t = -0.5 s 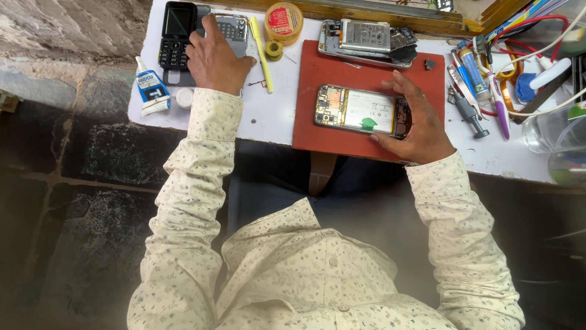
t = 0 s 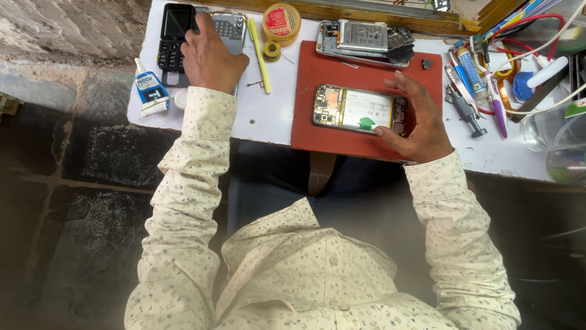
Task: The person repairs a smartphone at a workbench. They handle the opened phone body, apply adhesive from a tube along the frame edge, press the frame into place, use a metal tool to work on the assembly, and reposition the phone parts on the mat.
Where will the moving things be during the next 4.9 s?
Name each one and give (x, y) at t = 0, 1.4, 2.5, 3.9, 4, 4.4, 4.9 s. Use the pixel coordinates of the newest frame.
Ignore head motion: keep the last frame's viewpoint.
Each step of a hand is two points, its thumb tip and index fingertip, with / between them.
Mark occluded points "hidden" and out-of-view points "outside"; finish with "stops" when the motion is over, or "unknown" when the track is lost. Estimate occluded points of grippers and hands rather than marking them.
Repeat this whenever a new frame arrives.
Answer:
light blue smartphone back cover: (227, 36) (213, 48) (215, 46) (345, 87) (344, 89) (356, 96) (370, 88)
left hand: (244, 58)/(203, 15) (209, 16)/(200, 4) (213, 20)/(196, 2) (329, 72)/(335, 75) (331, 72)/(338, 75) (345, 80)/(347, 78) (338, 85)/(339, 81)
right hand: (375, 133)/(398, 74) (393, 85)/(394, 70) (468, 98)/(471, 92) (351, 155)/(371, 132) (339, 155)/(362, 134) (355, 148)/(369, 137) (411, 99)/(419, 94)

